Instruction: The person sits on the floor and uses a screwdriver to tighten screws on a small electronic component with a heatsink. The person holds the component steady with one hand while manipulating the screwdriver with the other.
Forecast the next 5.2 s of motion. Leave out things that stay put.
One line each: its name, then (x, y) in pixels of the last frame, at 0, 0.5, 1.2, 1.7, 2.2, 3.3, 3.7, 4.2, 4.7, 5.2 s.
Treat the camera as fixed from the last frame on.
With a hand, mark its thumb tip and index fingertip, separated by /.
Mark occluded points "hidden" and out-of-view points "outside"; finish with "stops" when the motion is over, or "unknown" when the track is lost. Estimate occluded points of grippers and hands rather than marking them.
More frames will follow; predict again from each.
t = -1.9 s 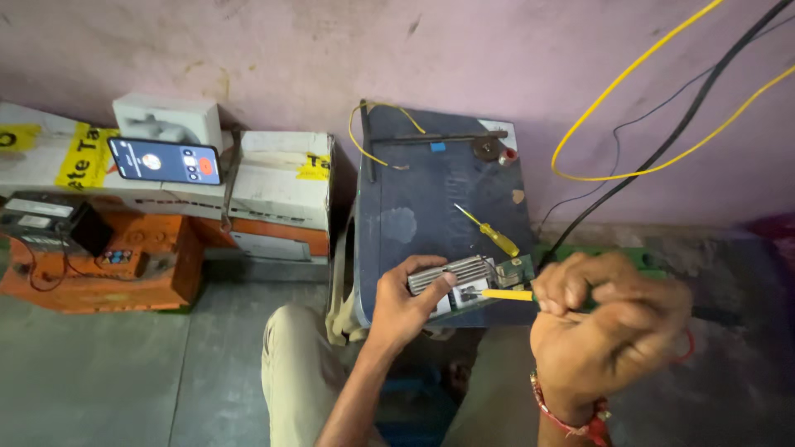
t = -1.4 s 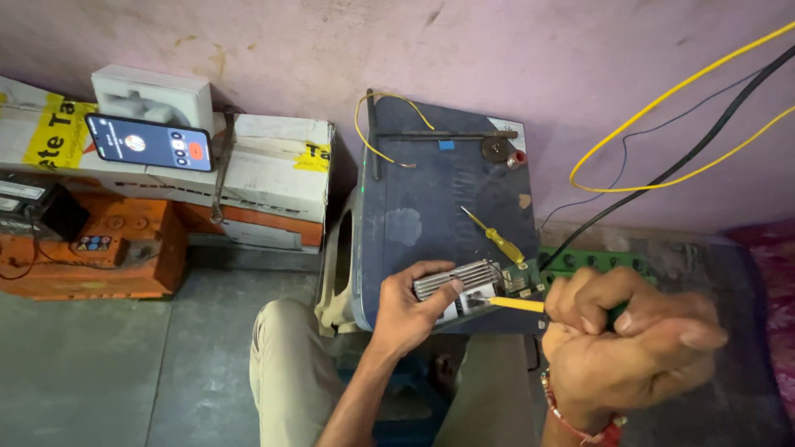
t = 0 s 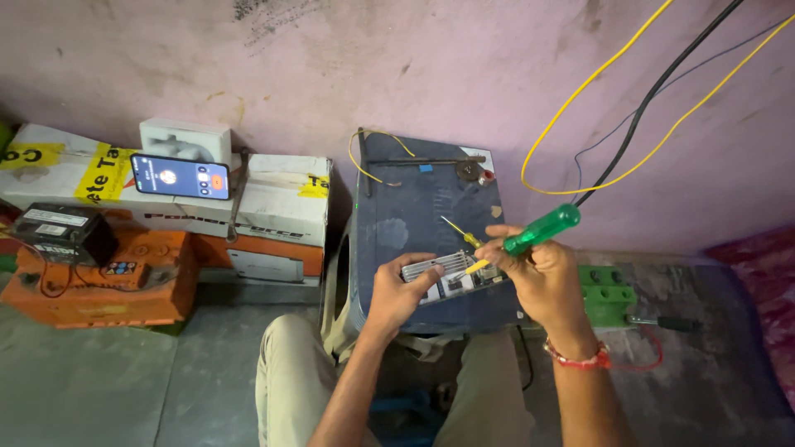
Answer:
right hand: (489, 249)/(485, 244) (473, 260)/(480, 247) (470, 262)/(483, 257) (475, 265)/(482, 240) (475, 258)/(491, 240) (482, 261)/(491, 250) (486, 258)/(488, 234) (481, 265)/(482, 247) (483, 260)/(488, 246) (477, 258)/(487, 250)

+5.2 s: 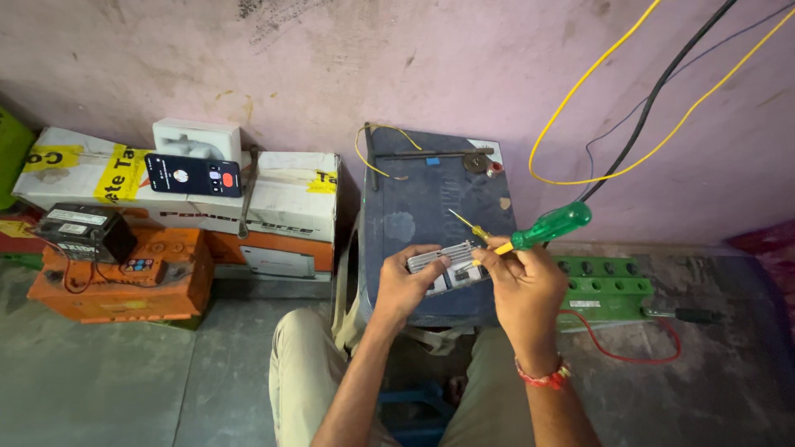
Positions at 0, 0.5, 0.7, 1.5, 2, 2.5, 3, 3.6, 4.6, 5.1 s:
green-handled screwdriver with yellow shaft: (519, 241) (520, 237) (522, 240) (514, 245) (516, 242) (383, 303) (676, 251) (538, 247) (512, 260) (482, 274)
right hand: (482, 251)/(492, 243) (483, 246)/(489, 238) (486, 248)/(500, 239) (481, 254)/(493, 246) (497, 257)/(499, 240) (422, 279)/(425, 272) (573, 243)/(569, 244) (516, 247)/(527, 249) (486, 259)/(503, 258) (463, 271)/(481, 265)

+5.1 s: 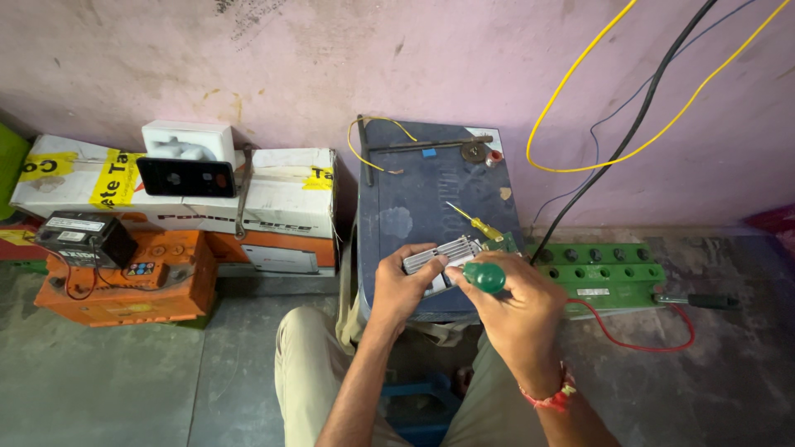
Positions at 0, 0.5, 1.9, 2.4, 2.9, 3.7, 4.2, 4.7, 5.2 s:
green-handled screwdriver with yellow shaft: (478, 273) (523, 244) (500, 240) (505, 231) (524, 226) (521, 242) (522, 234) (509, 234) (504, 222)
right hand: (457, 270)/(477, 263) (502, 249)/(494, 244) (476, 250)/(473, 241) (469, 244)/(478, 236) (477, 244)/(483, 234) (475, 250)/(482, 244) (484, 247)/(479, 232) (472, 247)/(485, 241) (478, 244)/(473, 234)

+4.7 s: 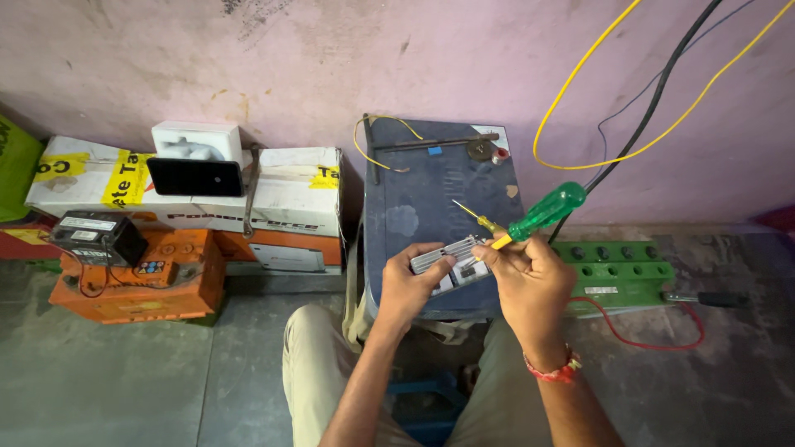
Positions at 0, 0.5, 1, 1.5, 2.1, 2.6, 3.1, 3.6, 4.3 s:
right hand: (480, 245)/(493, 238) (485, 242)/(480, 231) (478, 243)/(490, 246) (478, 247)/(483, 239) (489, 247)/(488, 230) (486, 253)/(491, 241) (481, 249)/(493, 241) (497, 245)/(496, 228) (486, 251)/(495, 234)

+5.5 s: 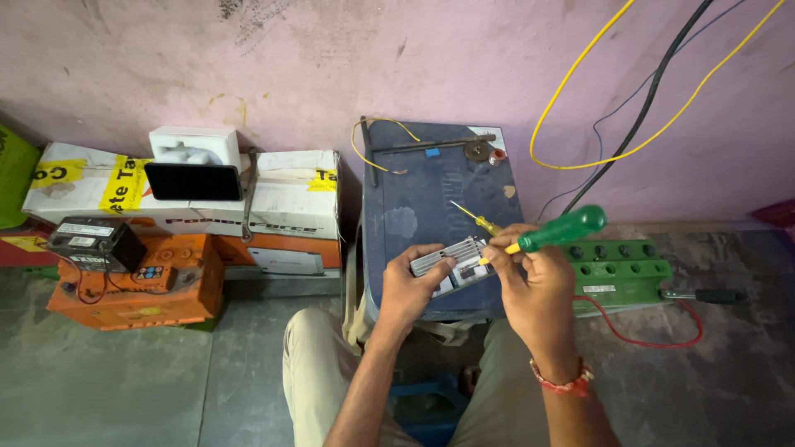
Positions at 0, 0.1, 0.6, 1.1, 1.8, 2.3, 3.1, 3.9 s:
green-handled screwdriver with yellow shaft: (528, 242) (524, 246) (546, 236) (477, 260) (487, 167) (491, 127) (563, 252) (529, 269)
right hand: (488, 250)/(493, 240) (488, 253)/(496, 244) (519, 248)/(520, 233) (463, 273)/(486, 285) (480, 174)/(496, 180) (482, 136)/(490, 143) (573, 245)/(623, 181) (537, 260)/(607, 240)

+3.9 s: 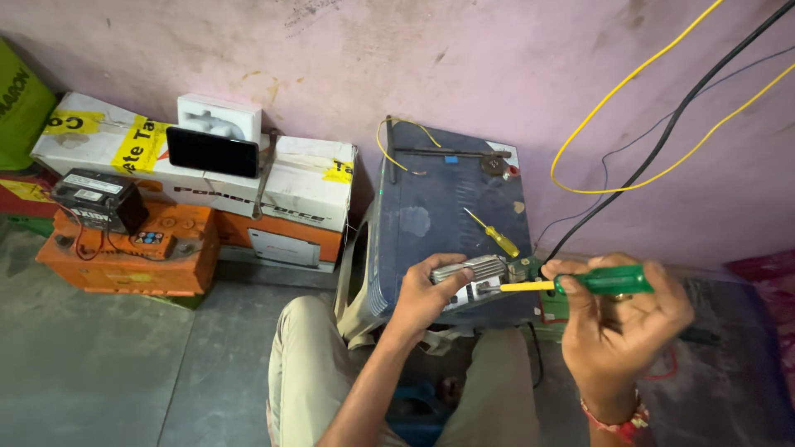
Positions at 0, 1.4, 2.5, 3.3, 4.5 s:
green-handled screwdriver with yellow shaft: (562, 284) (556, 263) (549, 274) (531, 277) (511, 298)
right hand: (568, 277)/(643, 265) (557, 258)/(623, 237) (546, 275)/(611, 238) (534, 277)/(601, 252) (626, 308)/(589, 300)

